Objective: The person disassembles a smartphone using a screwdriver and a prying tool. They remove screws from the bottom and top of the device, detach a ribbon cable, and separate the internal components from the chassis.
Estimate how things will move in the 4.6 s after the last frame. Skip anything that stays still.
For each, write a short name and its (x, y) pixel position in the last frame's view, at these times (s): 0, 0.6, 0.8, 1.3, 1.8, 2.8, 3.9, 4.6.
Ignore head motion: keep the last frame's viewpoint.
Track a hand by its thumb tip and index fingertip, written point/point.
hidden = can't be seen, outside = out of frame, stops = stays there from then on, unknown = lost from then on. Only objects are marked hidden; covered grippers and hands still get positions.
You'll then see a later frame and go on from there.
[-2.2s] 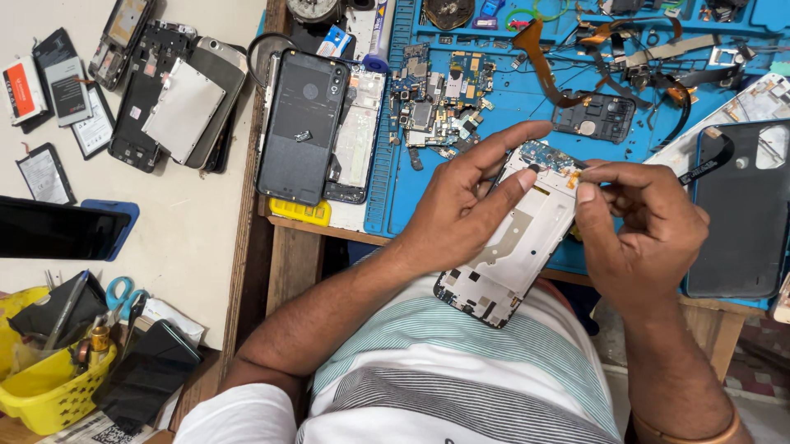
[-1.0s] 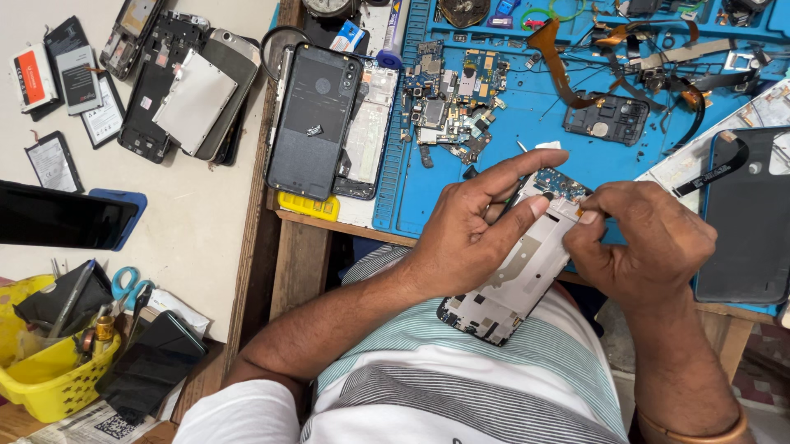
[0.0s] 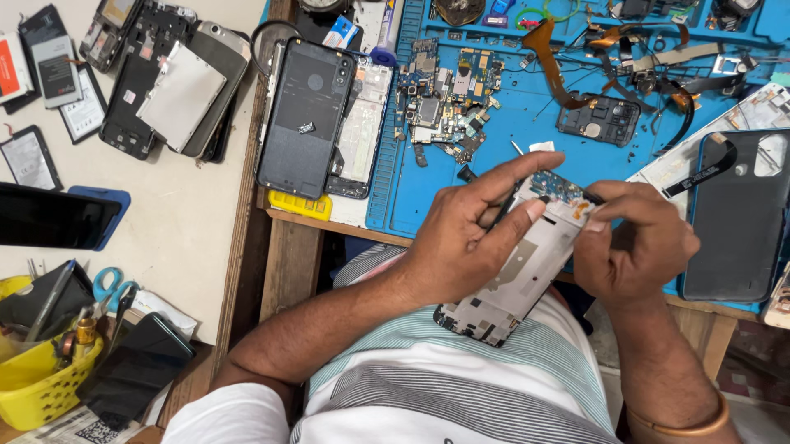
opened smartphone chassis: (518, 259) (515, 262) (519, 269) (519, 271) (517, 260) (516, 272) (519, 265) (540, 273)
left hand: (539, 213)/(553, 155) (535, 215)/(549, 156) (543, 224)/(560, 168) (541, 222)/(558, 172) (529, 210)/(541, 151) (535, 222)/(548, 175) (522, 203)/(535, 155) (551, 237)/(549, 178)
right hand: (594, 205)/(607, 200) (583, 205)/(591, 201) (598, 211)/(596, 209) (603, 219)/(591, 223) (616, 196)/(620, 194) (595, 214)/(585, 216) (599, 201)/(602, 192) (604, 213)/(613, 199)

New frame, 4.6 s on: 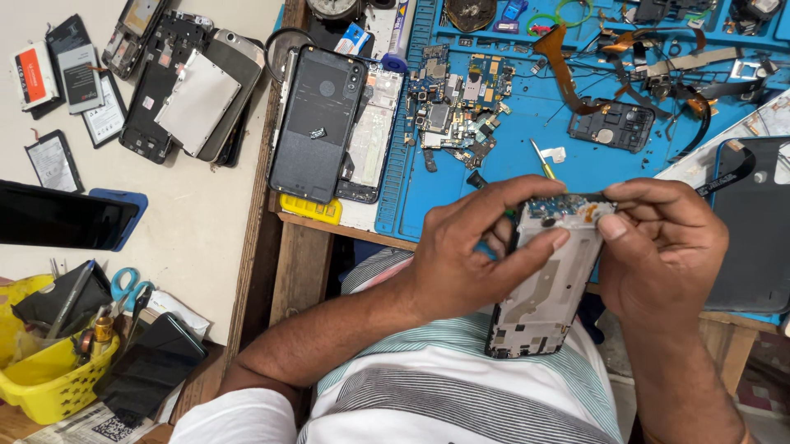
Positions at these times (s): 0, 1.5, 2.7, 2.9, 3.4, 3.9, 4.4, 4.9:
opened smartphone chassis: (547, 277) (566, 253) (550, 244) (554, 251) (552, 243) (555, 246) (550, 249) (552, 237)
left hand: (558, 242)/(554, 183) (571, 230)/(554, 190) (562, 205)/(554, 166) (571, 220)/(570, 178) (559, 206)/(554, 164) (555, 205)/(548, 161) (549, 193)/(542, 156) (530, 184)/(541, 155)
right hand: (612, 218)/(620, 204) (632, 228)/(659, 199) (612, 196)/(623, 172) (616, 196)/(627, 185) (610, 200)/(616, 170) (607, 212)/(620, 170) (602, 211)/(616, 163) (612, 208)/(628, 157)

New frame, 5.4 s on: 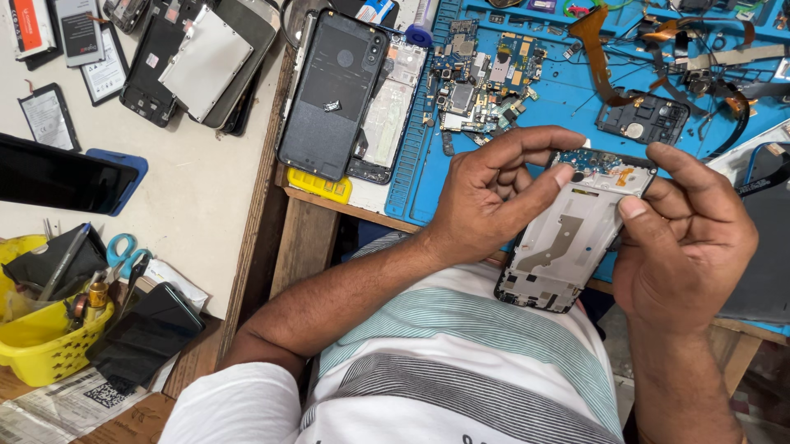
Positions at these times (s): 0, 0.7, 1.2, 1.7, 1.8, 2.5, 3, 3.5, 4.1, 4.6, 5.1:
opened smartphone chassis: (573, 232) (568, 234) (565, 238) (587, 252) (597, 255) (616, 260) (610, 259) (564, 207) (438, 111) (463, 122) (462, 127)
green and black screwdriver: hidden hidden hidden hidden hidden hidden hidden hidden (522, 200) (628, 167) (618, 203)
left hand: (563, 180)/(568, 149) (574, 201)/(569, 151) (562, 180)/(570, 135) (550, 154)/(578, 137) (550, 155)/(581, 136) (550, 149)/(576, 136) (547, 148)/(574, 136) (594, 271)/(566, 114) (427, 124)/(491, 77) (498, 162)/(513, 102) (452, 115)/(490, 73)
right hand: (632, 202)/(660, 154) (633, 204)/(656, 153) (627, 195)/(630, 156) (640, 191)/(629, 158) (643, 190)/(626, 157) (659, 195)/(627, 163) (651, 199)/(623, 158) (644, 197)/(646, 136) (529, 232)/(550, 200) (604, 195)/(643, 157) (581, 206)/(601, 188)

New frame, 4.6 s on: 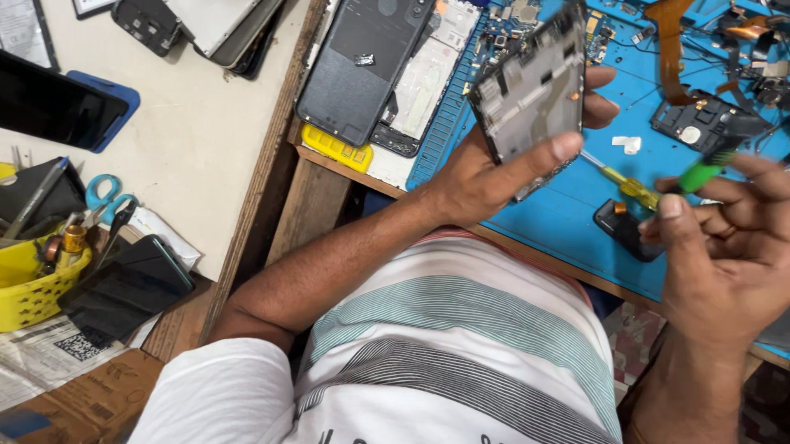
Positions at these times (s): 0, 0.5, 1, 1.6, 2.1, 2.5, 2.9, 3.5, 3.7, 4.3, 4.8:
opened smartphone chassis: (533, 99) (527, 104) (521, 111) (549, 129) (546, 111) (546, 112) (559, 114) (516, 117) (518, 119) (539, 202) (517, 205)
green and black screwdriver: (700, 175) (681, 212) (636, 234) (728, 221) (683, 175) (683, 150) (685, 154) (644, 251) (631, 255) (630, 246) (630, 241)
left hand: (573, 150)/(589, 84) (529, 89)/(565, 47) (506, 115)/(569, 62) (477, 149)/(597, 102) (487, 81)/(592, 62) (496, 90)/(598, 67) (516, 106)/(601, 76) (502, 106)/(561, 70) (555, 142)/(555, 76) (500, 316)/(568, 156) (490, 225)/(502, 167)
right hand: (664, 200)/(715, 167) (637, 209)/(662, 192) (605, 243)/(618, 209) (689, 192)/(668, 187) (643, 124)/(634, 126) (642, 108)/(637, 111) (642, 108)/(636, 111) (626, 236)/(620, 231) (610, 281)/(622, 239) (613, 255)/(622, 213) (618, 242)/(623, 213)

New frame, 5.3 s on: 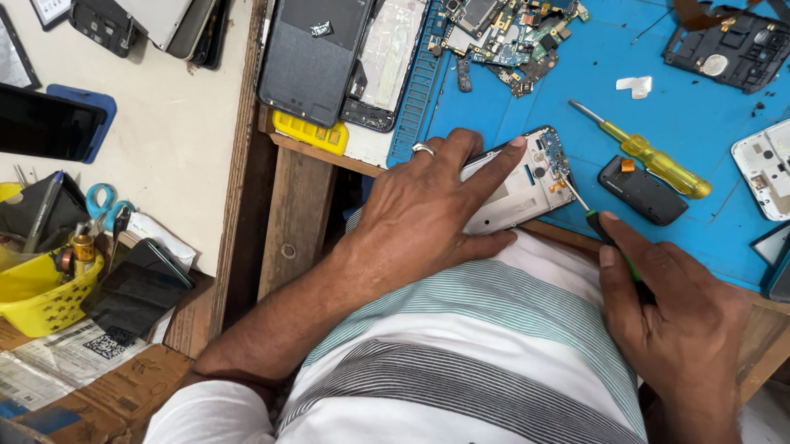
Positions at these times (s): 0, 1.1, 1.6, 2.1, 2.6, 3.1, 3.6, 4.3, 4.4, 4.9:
opened smartphone chassis: (494, 195) (480, 191) (472, 188) (471, 194) (471, 189) (468, 190) (466, 184) (468, 189) (469, 188) (482, 175)
green and black screwdriver: (617, 247) (553, 224) (499, 216) (519, 227) (510, 217) (512, 221) (488, 203) (632, 154) (607, 145) (611, 138)
left hand: (505, 247)/(513, 148) (492, 248)/(498, 140) (477, 246)/(485, 141) (478, 246)/(480, 147) (479, 242)/(480, 141) (476, 239)/(476, 139) (468, 244)/(472, 138) (476, 244)/(479, 142) (475, 242)/(479, 142) (498, 218)/(484, 126)
right hand: (609, 247)/(612, 217) (579, 252)/(579, 212) (566, 235)/(550, 191) (574, 251)/(574, 218) (568, 258)/(561, 213) (571, 286)/(552, 226) (552, 247)/(539, 196) (685, 184)/(691, 151) (661, 173)/(667, 151) (632, 171)/(647, 167)

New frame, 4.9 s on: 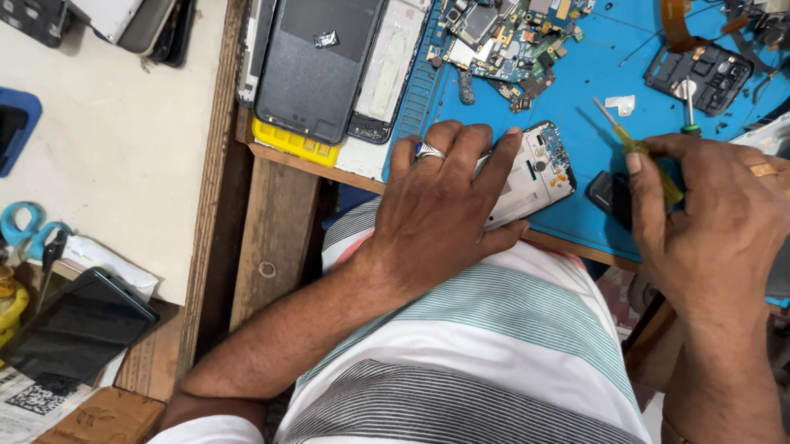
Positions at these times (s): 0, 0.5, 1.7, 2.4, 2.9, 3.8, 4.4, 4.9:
yellow screwdriver: (639, 153) (601, 205) (590, 201) (588, 196) (617, 194) (602, 211) (596, 194) (589, 200)
left hand: (520, 228)/(512, 135) (534, 222)/(514, 132) stops
right hand: (648, 176)/(662, 172) (616, 228)/(612, 198) (577, 213)/(573, 187) (579, 214)/(578, 184) (606, 207)/(621, 176) (596, 221)/(604, 193) (603, 223)/(593, 188) (577, 208)/(578, 180)

